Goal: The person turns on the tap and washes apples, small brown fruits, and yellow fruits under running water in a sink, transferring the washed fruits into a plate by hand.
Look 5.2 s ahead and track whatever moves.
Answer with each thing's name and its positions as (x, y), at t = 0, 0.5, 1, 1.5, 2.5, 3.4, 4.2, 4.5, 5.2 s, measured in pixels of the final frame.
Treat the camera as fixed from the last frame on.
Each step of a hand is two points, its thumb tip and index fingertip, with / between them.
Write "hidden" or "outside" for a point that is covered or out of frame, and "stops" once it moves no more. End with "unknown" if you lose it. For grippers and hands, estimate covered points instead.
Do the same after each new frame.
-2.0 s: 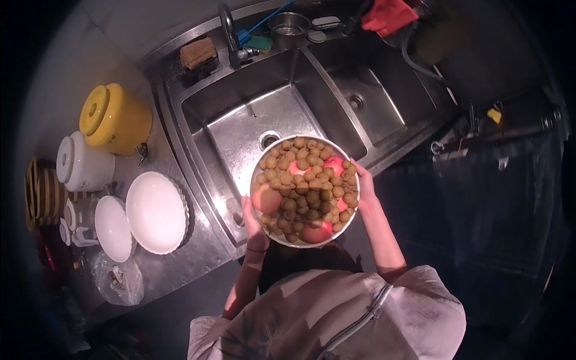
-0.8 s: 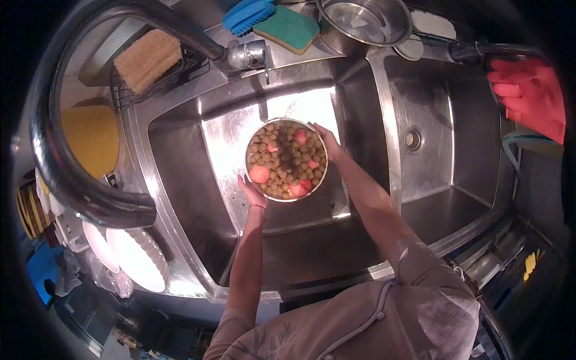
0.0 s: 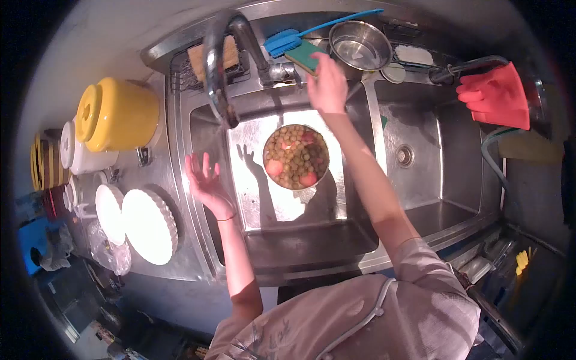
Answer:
large white fluted bowl: (149, 226) (149, 226) (149, 226) (149, 226) (149, 226) (149, 226) (183, 215) (251, 194) (287, 187)
curved metal faucet spout: (214, 54) (214, 54) (214, 54) (233, 71) stops
left hand: (188, 175)/(188, 155) (207, 260)/(208, 239) (188, 278)/(189, 256) (201, 290)/(201, 272) (245, 137)/(258, 126) (173, 248)/(164, 243) (165, 257)/(160, 245) (199, 231)/(195, 214) (304, 256)/(308, 229)
right hand: (310, 74)/(316, 58) (316, 79)/(331, 65) (249, 136)/(236, 145) (234, 127)/(241, 129) (302, 140)/(277, 142) (181, 190)/(199, 174) (208, 241)/(212, 220) (289, 237)/(289, 220) (329, 225)/(330, 208)

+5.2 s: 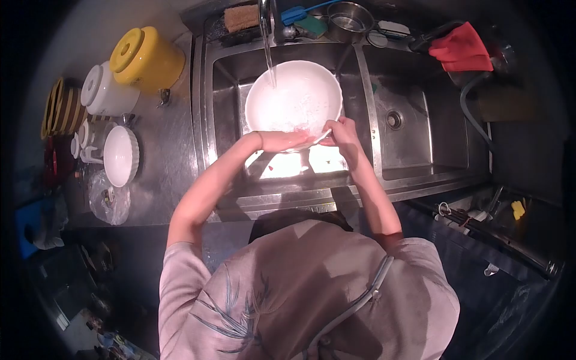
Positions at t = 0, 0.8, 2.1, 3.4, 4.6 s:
large white fluted bowl: (293, 103) (245, 167) (203, 167) (173, 170) (164, 178)
curved metal faucet spout: (265, 16) hidden (274, 30) hidden hidden
left hand: (307, 149)/(310, 134) (257, 150)/(232, 150) (141, 188)/(154, 181) (193, 188)/(189, 195) (118, 197)/(118, 191)
right hand: (328, 126)/(328, 121) (273, 174)/(258, 183) (275, 54)/(272, 76) (275, 118)/(274, 110) (286, 116)/(278, 107)

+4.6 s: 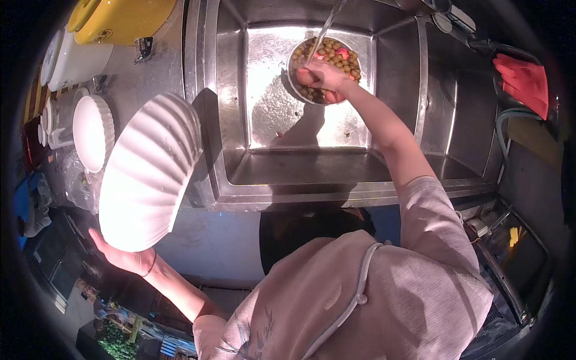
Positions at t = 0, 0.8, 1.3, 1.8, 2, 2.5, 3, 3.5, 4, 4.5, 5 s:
large white fluted bowl: (148, 171) (124, 175) (138, 164) (151, 160) (156, 158) (159, 155) (158, 155) (157, 153) (152, 165) stops
red-yellow apple: (305, 76) (325, 56) (305, 55) (313, 50) (311, 53) (314, 47) (325, 48) (312, 50) hidden hidden hidden
left hand: (94, 238)/(92, 222) (97, 226)/(101, 217) (111, 217)/(119, 219) (154, 205)/(158, 214) (165, 206)/(168, 215) (173, 206)/(175, 214) (173, 208)/(174, 217) (171, 211)/(175, 218) (175, 238)/(171, 239) (264, 265)/(266, 266) (298, 276)/(303, 273)
right hand: (313, 79)/(304, 66) (343, 52)/(320, 48) (313, 45)/(302, 46) (319, 37)/(304, 39) (318, 39)/(307, 43) (321, 34)/(316, 34) (324, 38)/(316, 35) (278, 59)/(276, 53) (215, 116)/(217, 100) (207, 159)/(202, 142) (212, 185)/(203, 171)

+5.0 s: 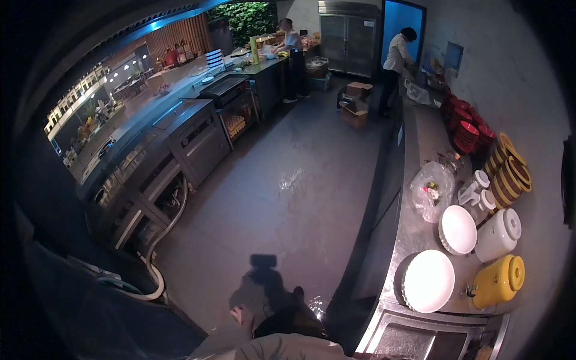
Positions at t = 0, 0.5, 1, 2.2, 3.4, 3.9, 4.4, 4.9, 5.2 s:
red-yellow apple: hidden hidden hidden hidden (276, 81) (283, 123) (250, 152) (214, 187) (240, 201)
left hand: (242, 306)/(239, 309) (233, 281)/(232, 283) (216, 241)/(216, 246) (228, 154)/(227, 158) (240, 107)/(239, 109) (237, 111)/(236, 113) (252, 117)/(252, 117) (287, 145)/(290, 145) (295, 161)/(298, 161)
right hand: (386, 305)/(396, 302) (342, 259)/(352, 253) (324, 240)/(334, 237) (297, 127)/(301, 122) (274, 82)/(277, 79) (283, 123)/(284, 123) (219, 160)/(217, 160) (216, 192)/(217, 190) (245, 202)/(243, 202)

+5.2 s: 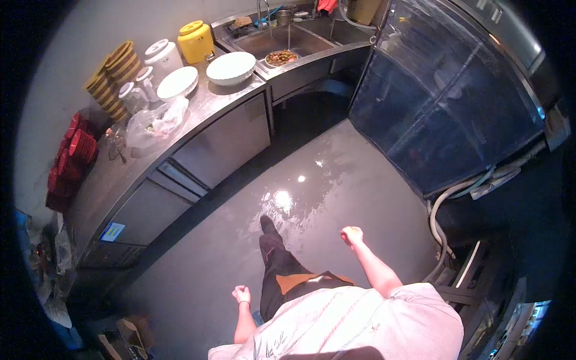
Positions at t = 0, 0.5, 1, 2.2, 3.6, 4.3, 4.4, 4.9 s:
red-yellow apple: (349, 235) (347, 111) (277, 38) (272, 37) (224, 77) stops
red apple: hidden (291, 61) (291, 61) (291, 61) (289, 59) (274, 40) stops
left hand: (247, 288)/(243, 286) (233, 188)/(232, 191) (273, 49)/(273, 49) (267, 29)/(271, 30) (234, 63)/(221, 65) (221, 59)/(215, 63) (226, 44)/(220, 45) (267, 33)/(271, 37)
right hand: (343, 232)/(345, 233) (350, 96)/(341, 99) (281, 30)/(275, 31) (281, 24)/(279, 25) (289, 57)/(291, 54) (276, 33)/(272, 38) stops

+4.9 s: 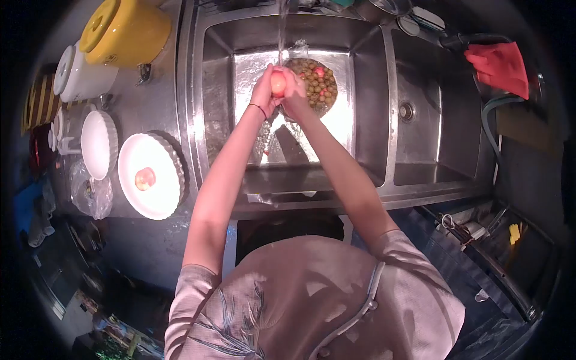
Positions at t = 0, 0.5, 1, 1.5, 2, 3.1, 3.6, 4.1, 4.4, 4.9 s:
red apple: (278, 83) (291, 74) (279, 81) (287, 79) (143, 166) (163, 187) (165, 183) stops
left hand: (270, 65)/(282, 72) (270, 61)/(287, 58) (282, 71)/(274, 66) (273, 67)/(286, 74) (150, 161)/(132, 168) (171, 193)/(152, 185) (141, 181)/(127, 180) (269, 64)/(273, 64) (279, 64)/(284, 65) (275, 74)/(278, 75)
right hand: (290, 68)/(278, 69) (294, 67)/(295, 60) (291, 72)/(270, 79) (306, 61)/(290, 62) (302, 97)/(306, 94) (307, 78)/(309, 74) (321, 74)/(325, 68) (323, 71)/(324, 65) (312, 77)/(314, 74) (335, 82)/(335, 79)

